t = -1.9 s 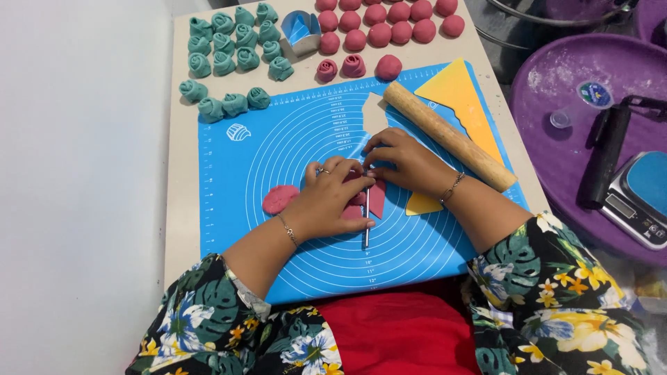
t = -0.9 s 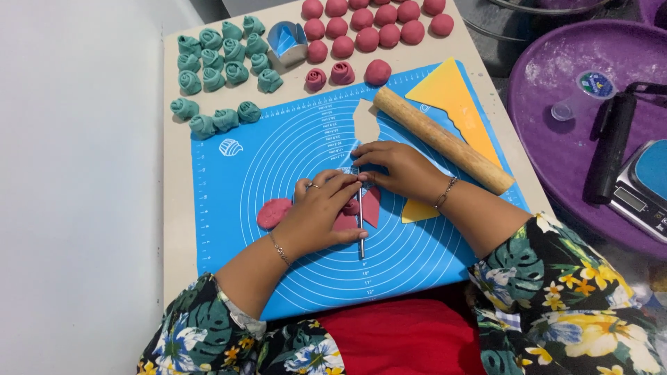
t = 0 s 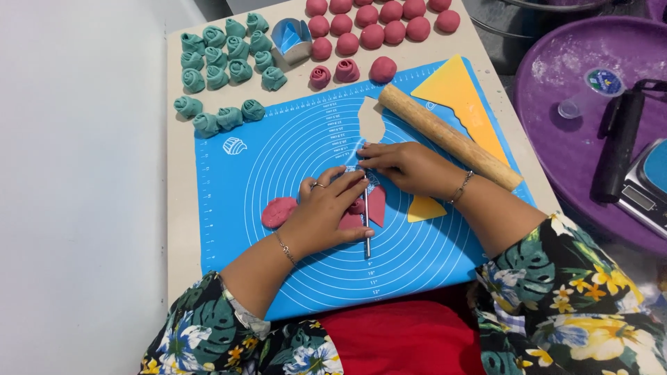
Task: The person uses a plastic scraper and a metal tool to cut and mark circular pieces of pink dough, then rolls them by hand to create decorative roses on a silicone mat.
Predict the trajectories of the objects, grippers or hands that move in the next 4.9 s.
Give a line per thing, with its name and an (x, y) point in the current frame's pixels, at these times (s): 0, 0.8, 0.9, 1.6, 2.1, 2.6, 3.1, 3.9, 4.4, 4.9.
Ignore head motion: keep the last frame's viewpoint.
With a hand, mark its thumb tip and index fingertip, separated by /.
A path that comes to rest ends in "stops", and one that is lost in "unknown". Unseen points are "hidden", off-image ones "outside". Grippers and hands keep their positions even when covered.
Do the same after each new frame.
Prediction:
thin metal rod: (367, 216) (365, 209) (366, 209) (369, 209) (366, 209) (360, 211) (366, 200) (367, 203) stops
left hand: (372, 232)/(367, 183) (367, 232)/(366, 184) (367, 232)/(366, 183) (375, 236)/(374, 181) (352, 202)/(346, 151) (361, 272)/(356, 252) (388, 279)/(370, 231) (382, 277)/(369, 231) (352, 259)/(364, 251) (366, 240)/(328, 196)
right hand: (378, 170)/(357, 163) (393, 169)/(363, 163) (393, 171)/(363, 165) (396, 162)/(372, 161) (389, 171)/(365, 169) (413, 174)/(397, 160) (415, 183)/(358, 176) (420, 185)/(365, 188) (424, 183)/(369, 190) (408, 181)/(363, 190)

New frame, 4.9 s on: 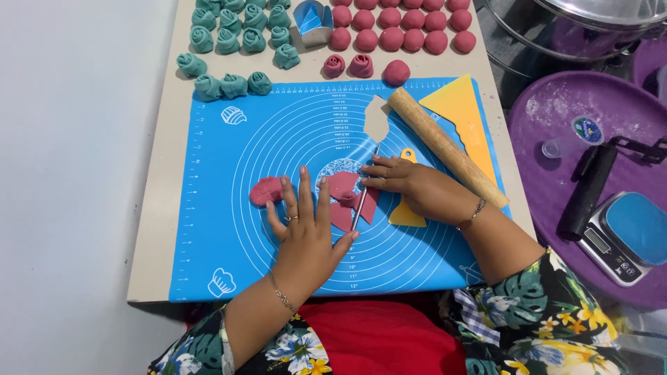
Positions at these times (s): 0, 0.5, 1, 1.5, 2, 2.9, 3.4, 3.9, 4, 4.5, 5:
thin metal rod: (363, 198) (358, 204) (364, 198) (366, 198) (368, 198) (366, 199) (368, 197) (373, 202) (375, 202) (371, 196) (371, 197)
left hand: (355, 233)/(326, 182) (357, 235)/(332, 186) (350, 236)/(354, 226) (343, 233)/(352, 225) (342, 238)/(353, 228) (340, 232)/(351, 225) (345, 235)/(354, 221) (358, 241)/(362, 226) (361, 245)/(366, 223) (362, 253)/(364, 236) (362, 251)/(366, 235)

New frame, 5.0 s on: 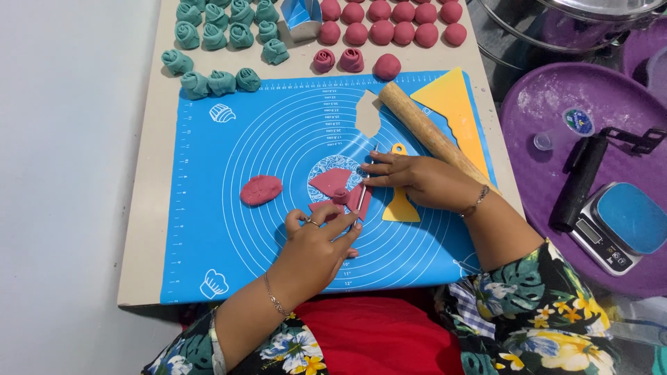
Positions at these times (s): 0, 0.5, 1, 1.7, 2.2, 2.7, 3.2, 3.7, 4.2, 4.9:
left hand: (355, 248)/(359, 232) (351, 242)/(356, 230) (354, 245)/(358, 233) (355, 245)/(360, 233) (351, 246)/(364, 230) (346, 241)/(360, 223) (345, 240)/(357, 227) (335, 231)/(347, 219) (340, 236)/(352, 223) (335, 238)/(354, 221)
right hand: (406, 183)/(361, 184) (398, 182)/(351, 182) (405, 183)/(359, 183) (412, 183)/(365, 181) (415, 182)/(367, 178) (379, 165)/(365, 163) (371, 172)/(365, 175) (368, 175)/(361, 171) (404, 176)/(360, 173) (404, 179)/(361, 177)

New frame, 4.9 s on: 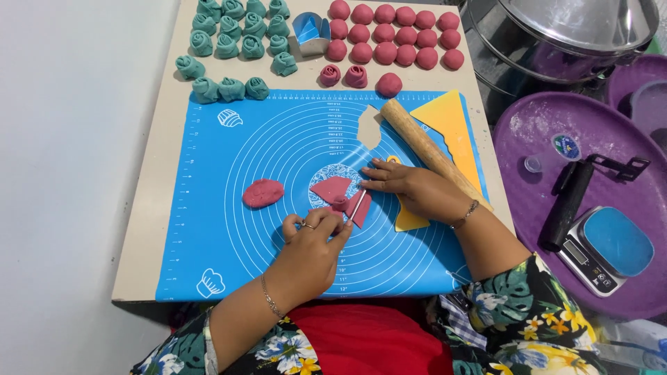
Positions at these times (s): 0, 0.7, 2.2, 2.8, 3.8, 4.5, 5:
left hand: (332, 243)/(351, 228) (343, 247)/(357, 229) (353, 255)/(361, 234) (355, 259)/(357, 243) (357, 263)/(359, 248) (353, 258)/(358, 233) (359, 263)/(360, 236)
right hand: (401, 189)/(360, 185) (407, 189)/(364, 186) (400, 187)/(365, 178) (386, 192)/(350, 183) (388, 190)/(347, 192) (387, 192)/(344, 186) (393, 189)/(350, 190)

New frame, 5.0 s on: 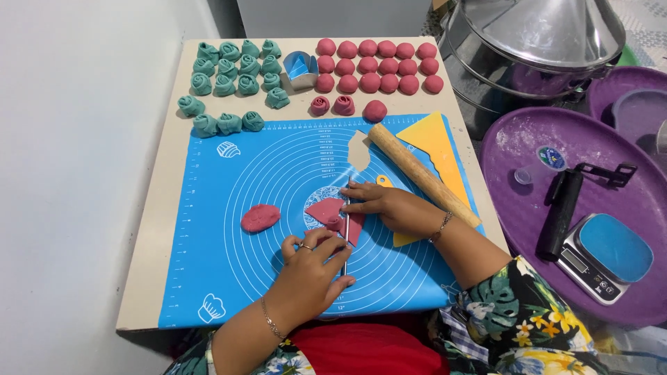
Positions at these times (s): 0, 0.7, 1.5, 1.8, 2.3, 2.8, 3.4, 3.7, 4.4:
left hand: (352, 280)/(351, 254) (351, 277)/(349, 256) (345, 275)/(351, 253) (348, 276)/(351, 256) (346, 278)/(353, 254) (345, 275)/(350, 250) (348, 275)/(355, 251) (342, 272)/(348, 249) (334, 270)/(352, 248)
right hand: (381, 208)/(340, 210) (383, 209)/(340, 210) (395, 208)/(344, 208) (389, 205)/(348, 203) (389, 204)/(352, 205) (384, 207)/(343, 206) (392, 204)/(354, 207) (397, 207)/(348, 207) (398, 206)/(353, 204)

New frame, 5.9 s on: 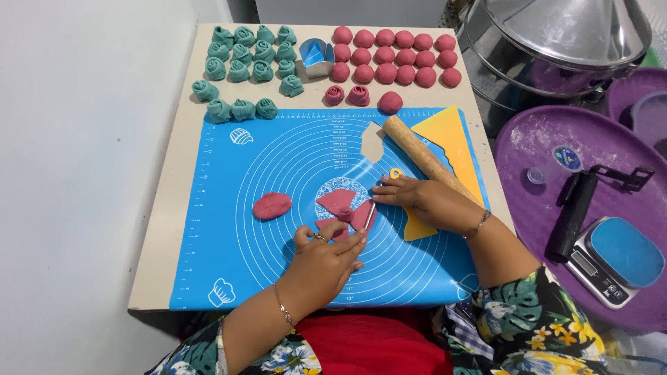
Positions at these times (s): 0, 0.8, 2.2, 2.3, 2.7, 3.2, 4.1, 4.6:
left hand: (357, 264)/(367, 238) (363, 270)/(371, 246) (351, 261)/(365, 241) (352, 263)/(367, 247) (353, 265)/(368, 247) (352, 275)/(370, 252) (354, 274)/(367, 252) (354, 267)/(363, 253)
right hand: (407, 204)/(372, 199) (413, 203)/(374, 200) (404, 200)/(370, 199) (405, 204)/(373, 200) (415, 206)/(375, 200) (424, 203)/(382, 204) (414, 204)/(365, 196) (376, 193)/(357, 185)

